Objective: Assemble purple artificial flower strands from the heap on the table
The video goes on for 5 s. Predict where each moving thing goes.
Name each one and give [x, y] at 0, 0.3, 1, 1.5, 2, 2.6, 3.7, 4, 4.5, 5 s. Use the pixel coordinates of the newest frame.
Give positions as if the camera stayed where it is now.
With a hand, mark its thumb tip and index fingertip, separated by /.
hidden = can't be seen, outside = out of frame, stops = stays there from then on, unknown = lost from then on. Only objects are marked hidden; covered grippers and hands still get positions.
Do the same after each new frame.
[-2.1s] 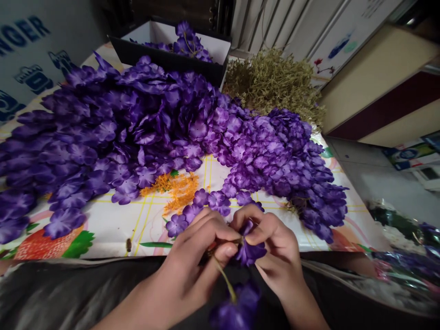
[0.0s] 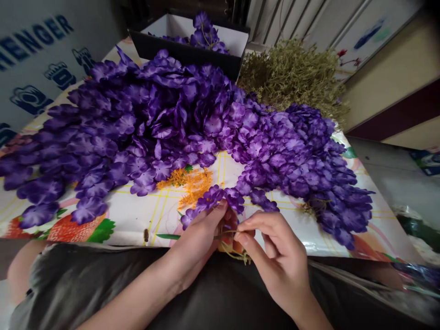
green branched stem with purple flowers: [230, 234] [235, 223] [245, 260] [229, 271] [224, 280] [226, 301] [232, 287] [233, 282] [232, 285] [230, 287]
small purple fabric petal: [270, 207] [270, 207] [270, 207] [268, 209] [258, 217] [258, 220] [247, 231] stops
left hand: [232, 203]/[233, 219] [217, 203]/[212, 190] [230, 237]/[252, 240] [234, 238]/[241, 253] [238, 238]/[244, 255] [260, 255]/[257, 261] [250, 239]/[247, 247] [242, 232]/[244, 236] [250, 234]/[246, 241] [251, 234]/[245, 242]
right hand: [243, 235]/[243, 228] [256, 230]/[250, 226] [246, 239]/[241, 239] [269, 206]/[272, 211] [266, 219]/[266, 221] [270, 228]/[269, 214] [258, 238]/[248, 234] [253, 241]/[253, 247] [262, 239]/[255, 241] [263, 242]/[252, 242]

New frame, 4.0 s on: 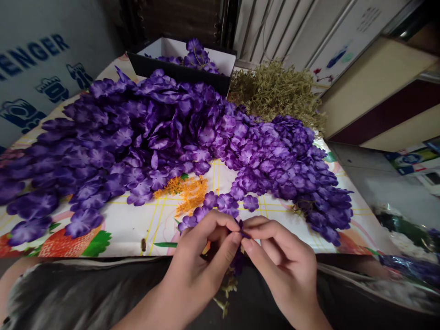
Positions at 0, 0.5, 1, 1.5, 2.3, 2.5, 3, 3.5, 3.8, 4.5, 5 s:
green branched stem with purple flowers: [230, 280] [230, 282] [228, 284] [226, 283] [225, 277] [225, 277] [225, 268] [220, 273] [221, 273] [227, 273] [198, 253]
small purple fabric petal: [241, 229] [242, 230] [240, 230] [241, 232] [237, 231] [238, 230] [281, 215] [251, 241] [254, 239] [256, 218] [256, 215]
left hand: [237, 233]/[239, 237] [244, 234]/[241, 241] [245, 234]/[240, 242] [246, 234]/[244, 241] [242, 235]/[238, 243] [240, 235]/[237, 243] [242, 230]/[233, 239] [243, 227]/[239, 237] [242, 229]/[240, 236] [239, 228]/[242, 224] [159, 184]/[152, 173]
right hand: [247, 240]/[247, 245] [255, 239]/[248, 239] [256, 241]/[246, 240] [259, 239]/[246, 240] [250, 241]/[237, 241] [241, 240]/[235, 231] [284, 207]/[279, 215] [260, 238]/[253, 239] [266, 231]/[257, 230] [264, 218]/[256, 218] [262, 209]/[263, 218]

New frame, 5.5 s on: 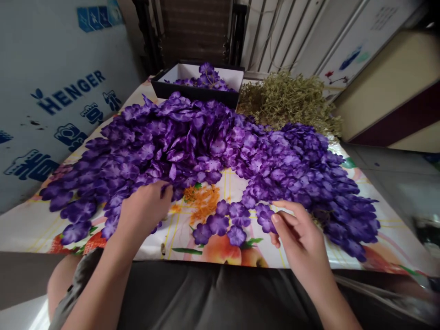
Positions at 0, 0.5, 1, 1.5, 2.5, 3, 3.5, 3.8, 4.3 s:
green branched stem with purple flowers: [189, 237] [167, 220] [191, 251] [227, 299] [233, 291] [231, 294] [207, 282] [215, 265] [222, 261]
small purple fabric petal: [265, 218] [263, 216] [266, 284] [251, 242] [248, 237] hidden hidden hidden hidden
large purple fabric petal: [168, 185] [170, 177] [227, 235] [246, 251] [248, 248] [254, 269] [232, 244] [232, 228] [236, 227]
small orange flower stamen: hidden hidden hidden hidden hidden hidden [249, 207] [256, 231] [257, 235]
left hand: [169, 188]/[168, 192] [166, 180]/[157, 200] [228, 238]/[229, 251] [242, 250]/[242, 272] [247, 247]/[234, 270] [245, 267]/[238, 290] [226, 244]/[211, 266] [227, 229]/[212, 253] [231, 227]/[220, 250]
right hand: [272, 215]/[272, 208] [269, 221]/[266, 216] [263, 287]/[271, 288] [256, 247]/[260, 249] [260, 244]/[261, 248] [233, 200]/[225, 202] [247, 203]/[243, 211] [257, 234]/[256, 234] [259, 230]/[254, 234]

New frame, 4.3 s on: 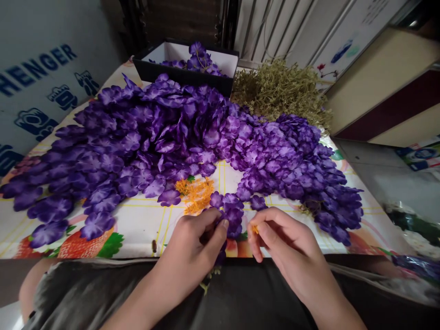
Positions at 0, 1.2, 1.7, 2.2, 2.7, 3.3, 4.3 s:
green branched stem with purple flowers: [219, 257] [215, 280] [206, 288] [200, 281] [203, 276] [203, 273] [191, 264]
large purple fabric petal: [232, 221] [238, 238] [233, 242] [225, 233] [228, 228] [227, 228] [215, 217]
left hand: [227, 222]/[217, 245] [230, 242]/[218, 261] [224, 245]/[211, 263] [220, 235]/[205, 258] [221, 230]/[214, 254] [220, 231]/[209, 254] [211, 219]/[198, 242]
right hand: [258, 223]/[252, 227] [222, 185]/[214, 188] [210, 177]/[205, 183] [244, 203]/[237, 204] [250, 219]/[239, 222] [256, 224]/[246, 228] [239, 225]/[230, 229]

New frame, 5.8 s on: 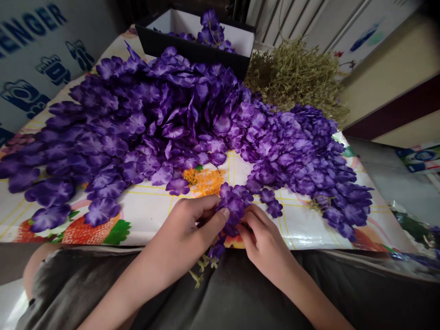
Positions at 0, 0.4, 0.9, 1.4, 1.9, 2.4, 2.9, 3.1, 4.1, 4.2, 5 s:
green branched stem with purple flowers: [213, 254] [223, 259] [225, 264] [227, 262] [248, 226] [247, 249] [268, 272] [268, 274] [259, 273] [261, 266] [251, 254]
large purple fabric petal: [234, 211] [247, 217] hidden hidden hidden hidden hidden hidden hidden hidden hidden
small orange flower stamen: hidden [255, 230] [253, 229] [249, 226] [254, 233] [259, 241] [266, 252] [266, 254] [258, 247] hidden hidden
left hand: [230, 210]/[220, 232] [241, 220]/[239, 244] [246, 224]/[246, 247] [244, 227]/[241, 247] [238, 232]/[243, 246] [239, 227]/[246, 240] [258, 253]/[265, 266] [260, 257]/[266, 273] [256, 257]/[253, 281] [260, 247]/[253, 273] [253, 230]/[250, 257]
right hand: [242, 222]/[236, 228] [270, 231]/[263, 234] [263, 229]/[256, 235] [256, 226]/[251, 231] [254, 230]/[255, 197] [266, 224]/[269, 228] [279, 252]/[279, 265] [281, 252]/[275, 266] [264, 251]/[264, 267] [262, 242]/[263, 254] [261, 231]/[259, 243]

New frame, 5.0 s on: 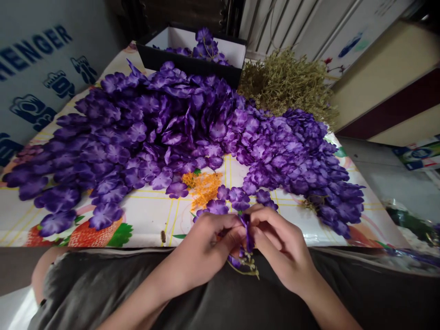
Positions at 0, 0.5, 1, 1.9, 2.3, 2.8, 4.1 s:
green branched stem with purple flowers: [244, 249] [258, 240] [258, 248] [271, 259] [238, 284] [188, 283] [227, 233]
small purple fabric petal: [271, 206] [271, 206] [271, 206] [272, 209] [273, 208] [268, 196] [325, 207]
left hand: [246, 228]/[244, 253] [249, 246]/[258, 246] [262, 268]/[268, 276] [264, 257]/[259, 265] [264, 245]/[256, 255] [163, 220]/[169, 239] [236, 231]/[239, 248]
right hand: [253, 228]/[251, 239] [263, 211]/[265, 224] [255, 216]/[258, 224] [272, 208]/[275, 212] [269, 215]/[266, 196] [259, 202]/[258, 213] [298, 211]/[287, 227]

